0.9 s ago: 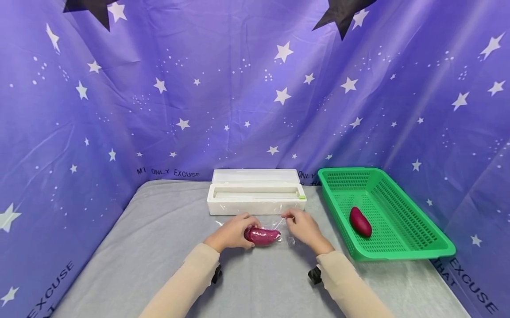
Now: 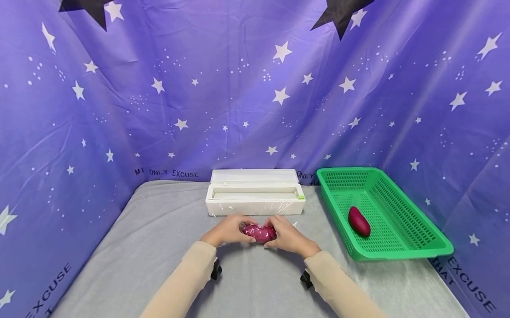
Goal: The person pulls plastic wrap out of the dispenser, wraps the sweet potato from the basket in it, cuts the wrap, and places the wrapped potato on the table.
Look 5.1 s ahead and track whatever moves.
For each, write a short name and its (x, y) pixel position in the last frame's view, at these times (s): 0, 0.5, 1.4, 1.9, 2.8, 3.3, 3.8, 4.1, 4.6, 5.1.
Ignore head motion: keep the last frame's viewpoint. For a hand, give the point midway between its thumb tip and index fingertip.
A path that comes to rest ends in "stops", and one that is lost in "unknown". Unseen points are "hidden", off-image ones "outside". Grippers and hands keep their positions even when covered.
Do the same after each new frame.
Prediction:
purple sweet potato: (259, 233) (259, 228) (258, 225) (259, 222) stops
left hand: (259, 234) (255, 231) (254, 222) (260, 225) (260, 222) (260, 221) (241, 201) (220, 190) (215, 194) (215, 195)
right hand: (268, 239) (268, 234) (268, 227) (269, 225) (271, 222) (272, 222) (272, 222) (270, 221) stops

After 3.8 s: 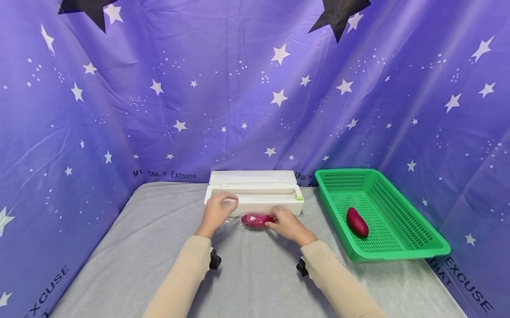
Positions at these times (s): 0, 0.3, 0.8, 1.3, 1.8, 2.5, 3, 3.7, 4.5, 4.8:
green slide cutter: (299, 199) (299, 199) (299, 199) (299, 199) (299, 199) (299, 199) (297, 199) (293, 199) (291, 198) (288, 199)
left hand: (240, 202) (219, 191) (214, 195) stops
right hand: (270, 223) (269, 222) (269, 222) (270, 219) (288, 198) (299, 199) (299, 200) (297, 201) stops

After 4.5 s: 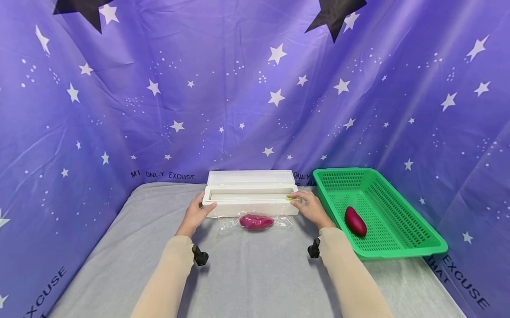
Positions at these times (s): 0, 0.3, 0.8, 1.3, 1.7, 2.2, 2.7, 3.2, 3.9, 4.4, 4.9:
green slide cutter: (289, 198) (286, 198) (281, 199) (280, 198) (278, 198) (274, 198) (270, 198) (268, 198) (262, 198) (256, 198) (250, 199)
right hand: (293, 200) (292, 200) (289, 200) (283, 201) (282, 200) (280, 200) (277, 200) (273, 199) (266, 199) (260, 199) (254, 199)

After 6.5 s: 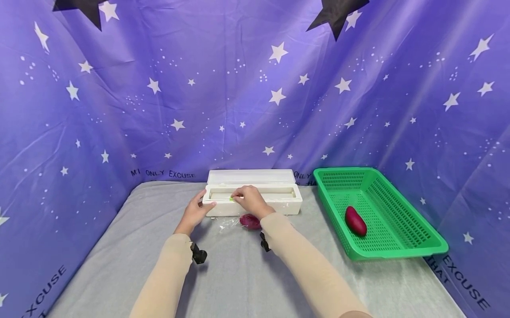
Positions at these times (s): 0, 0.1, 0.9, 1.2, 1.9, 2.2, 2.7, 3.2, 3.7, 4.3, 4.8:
clear plastic wrap sheet: (238, 222) (238, 222) (238, 222) (238, 222) (238, 222) (238, 222) (238, 222) (238, 222) (238, 222) (252, 221) (253, 220)
green slide cutter: (232, 199) (231, 198) (220, 199) (217, 200) (211, 200) (207, 200) stops
left hand: (212, 196) (212, 197) (211, 197) (212, 197) (212, 197) (211, 196) (212, 197) (212, 197) (219, 191) (249, 212) (252, 221)
right hand: (235, 199) (234, 199) (224, 199) (219, 199) (215, 199) (211, 199) (212, 194) (226, 194) (242, 199) (261, 209) (270, 221)

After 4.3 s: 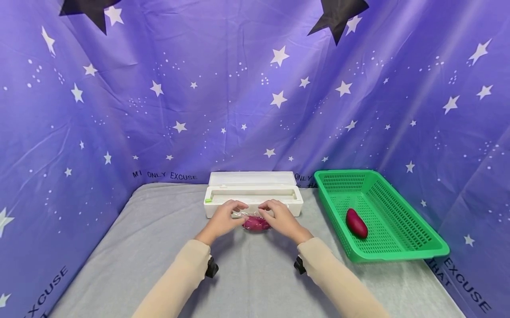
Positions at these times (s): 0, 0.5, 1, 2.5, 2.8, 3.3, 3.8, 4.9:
purple sweet potato: (257, 223) (256, 223) (257, 223) (256, 232) (258, 234) (260, 240) stops
clear plastic wrap sheet: (255, 220) (257, 219) (257, 221) (256, 227) (257, 228) (258, 235) (259, 238) (262, 240)
left hand: (250, 214) (253, 223) (253, 226) (251, 230) (252, 232) (253, 237) (253, 243) (260, 248)
right hand: (262, 211) (271, 223) (271, 227) (268, 235) (269, 236) (273, 242) (273, 247) (274, 246)

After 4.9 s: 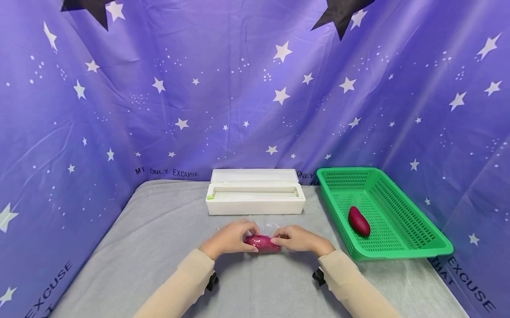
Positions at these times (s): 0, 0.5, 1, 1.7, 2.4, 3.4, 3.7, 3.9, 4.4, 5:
purple sweet potato: (262, 243) (264, 240) (263, 238) (261, 238) (262, 237) (264, 234) (264, 232) stops
left hand: (262, 245) (262, 237) (262, 233) (258, 233) (261, 241) (260, 233) (260, 229) stops
right hand: (276, 244) (279, 240) (273, 239) (269, 242) (271, 243) (270, 235) (270, 236) (271, 234) stops

